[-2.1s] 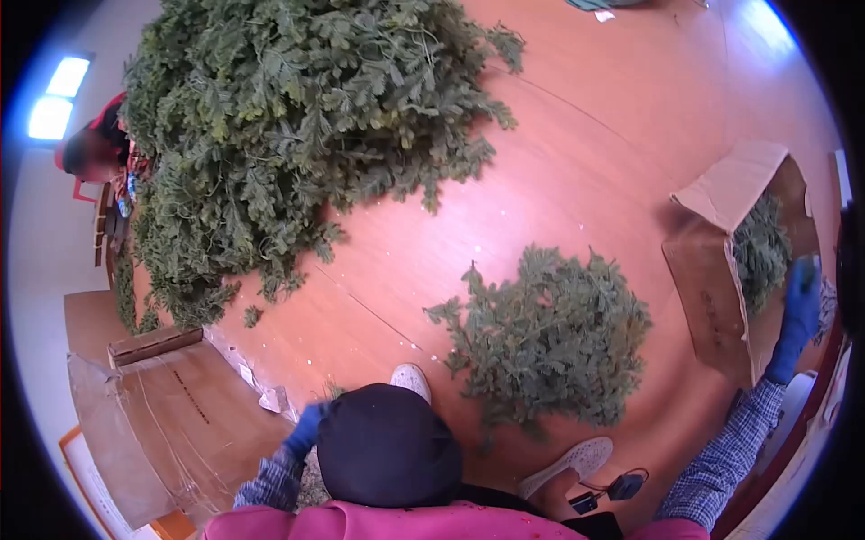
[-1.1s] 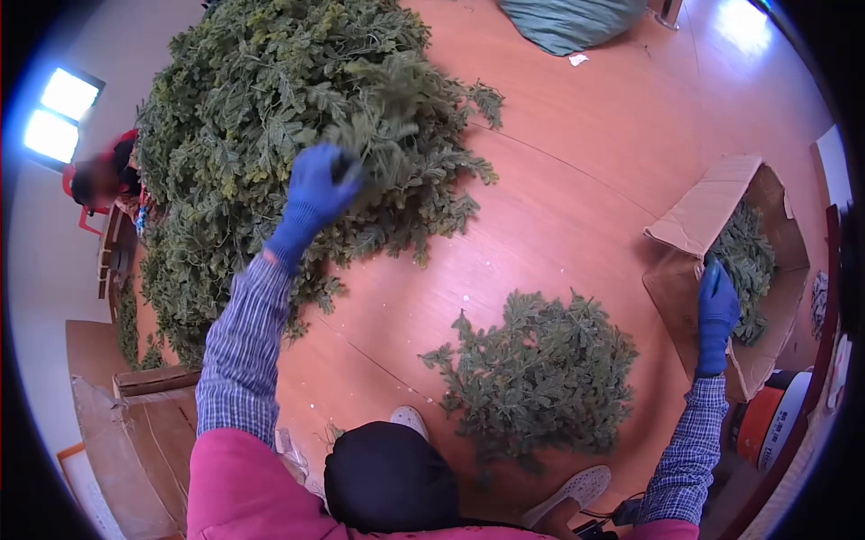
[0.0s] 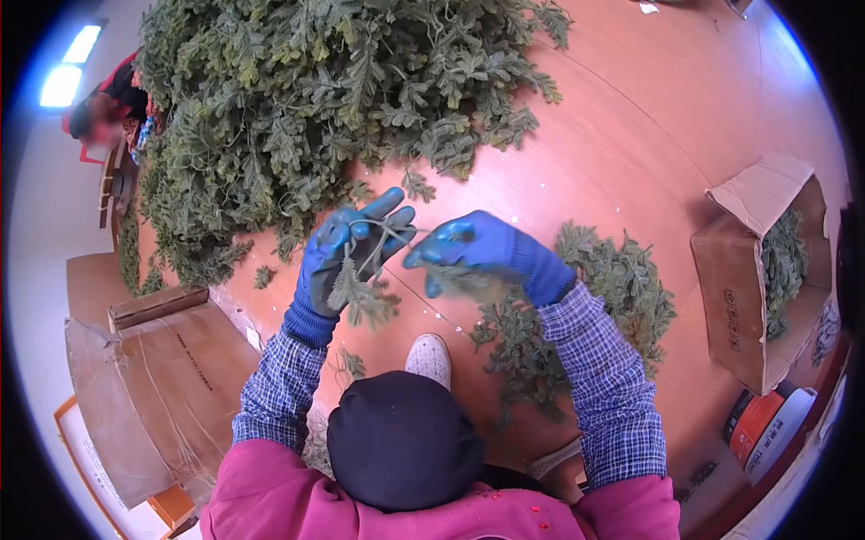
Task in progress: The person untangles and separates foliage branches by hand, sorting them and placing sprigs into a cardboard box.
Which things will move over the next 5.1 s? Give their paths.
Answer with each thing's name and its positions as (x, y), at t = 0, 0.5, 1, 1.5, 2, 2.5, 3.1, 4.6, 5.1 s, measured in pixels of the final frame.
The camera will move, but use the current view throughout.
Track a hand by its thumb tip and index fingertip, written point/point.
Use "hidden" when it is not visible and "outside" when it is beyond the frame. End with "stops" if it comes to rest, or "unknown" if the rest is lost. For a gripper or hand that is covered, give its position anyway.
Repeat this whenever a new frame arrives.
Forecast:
green foliage branch: (399, 256) (460, 269) (463, 274) (432, 286) (484, 249) (524, 248) (489, 281) (378, 224) (401, 223)
broad green sprig: hidden hidden hidden (523, 325) (820, 273) hidden hidden hidden hidden
left hand: (339, 225)/(362, 235) (396, 213)/(447, 213) (435, 250)/(442, 257) (439, 282)/(431, 282) (437, 197)/(470, 189) (498, 201)/(532, 193) (472, 217)/(484, 216) (357, 229)/(376, 217) (354, 227)/(375, 205)
right hand: (432, 257)/(415, 247) (471, 243)/(452, 242) (497, 243)/(475, 227) (518, 344)/(521, 331) (814, 264)/(824, 253) (522, 295)/(516, 216) (499, 304)/(483, 312) (535, 202)/(522, 150) (457, 222)/(448, 214)

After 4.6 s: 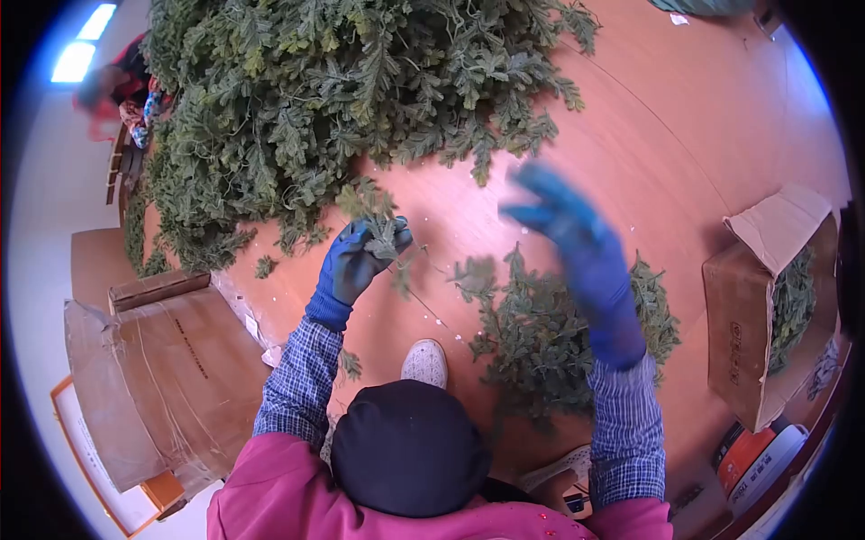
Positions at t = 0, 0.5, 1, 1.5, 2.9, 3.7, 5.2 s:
green foliage branch: (381, 229) (405, 232) (461, 232) (479, 294) (485, 263) (502, 261) hidden
left hand: (359, 234)/(380, 221) (355, 234)/(379, 210) (459, 247)/(461, 191) (446, 239)/(470, 245) (482, 217)/(487, 225) (489, 221)/(509, 237) (322, 382)/(318, 375)
right hand: (550, 232)/(540, 170) (464, 235)/(455, 225) (473, 229)/(468, 221) (516, 243)/(484, 224) (497, 273)/(489, 276) (751, 296)/(792, 247) (653, 367)/(678, 333)

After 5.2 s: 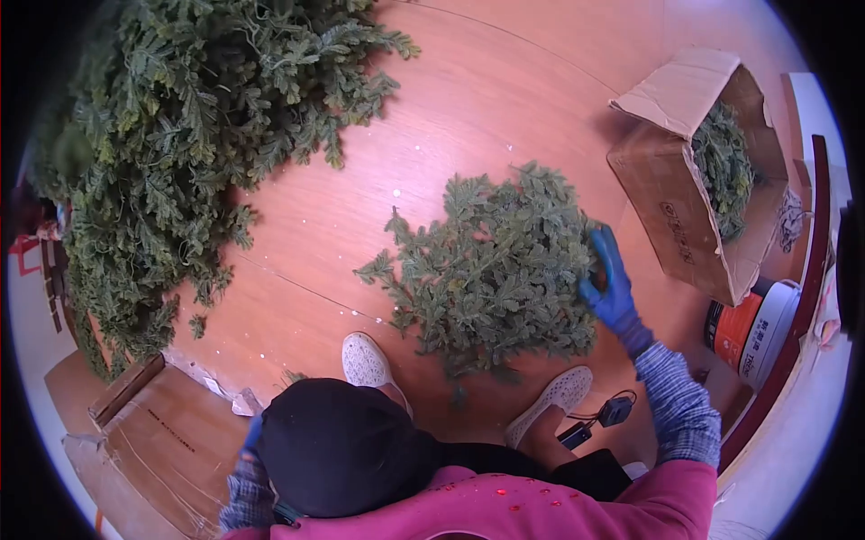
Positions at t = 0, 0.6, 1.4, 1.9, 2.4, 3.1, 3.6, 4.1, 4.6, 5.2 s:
thin green foliage branch: hidden (380, 226) (332, 240) (336, 217) (317, 234) (286, 255) (286, 255) (308, 240) (267, 242) (288, 272)
left hand: (285, 412)/(279, 407) (370, 211)/(370, 202) (353, 292)/(340, 288) (321, 206)/(312, 195) (318, 266)/(317, 244) unknown
right hand: (582, 279)/(597, 234) (586, 236)/(583, 209) (331, 257)/(325, 247) (357, 260)/(343, 253) (337, 263)/(335, 249) unknown

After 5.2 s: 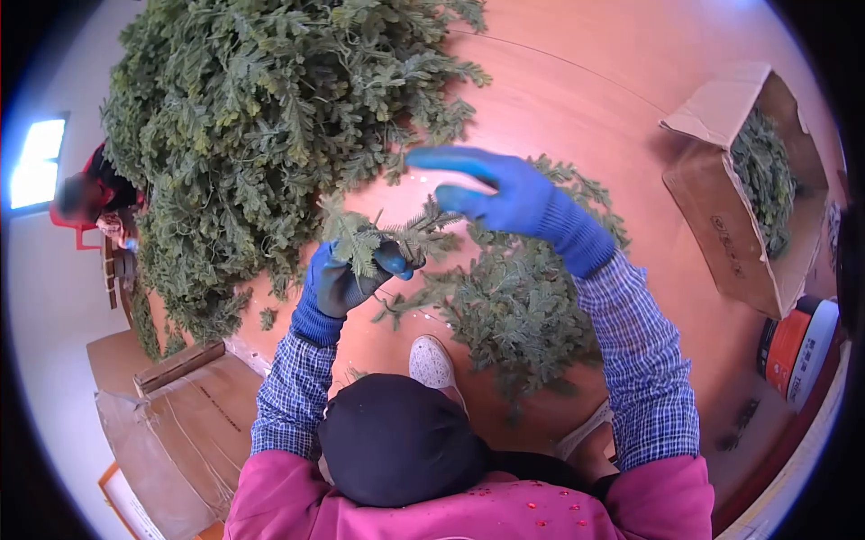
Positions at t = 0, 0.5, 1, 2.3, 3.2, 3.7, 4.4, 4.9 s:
thin green foliage branch: (385, 246) (436, 233) (445, 235) (486, 281) hidden hidden hidden hidden
forked green foliage branch: hidden hidden hidden hidden (381, 155) (388, 183) (378, 225) (375, 251)
left hand: (343, 246)/(372, 235) (396, 231)/(420, 217) (416, 224)/(428, 207) (494, 287)/(494, 276) (352, 424)/(347, 423) (403, 186)/(395, 191) (408, 241)/(396, 212) (369, 233)/(380, 226)
right hand: (444, 193)/(421, 158) (481, 246)/(473, 237) (456, 303)/(452, 256) (478, 320)/(458, 300) (542, 257)/(537, 227) (463, 299)/(456, 281) (422, 249)/(415, 251) (447, 215)/(447, 200)

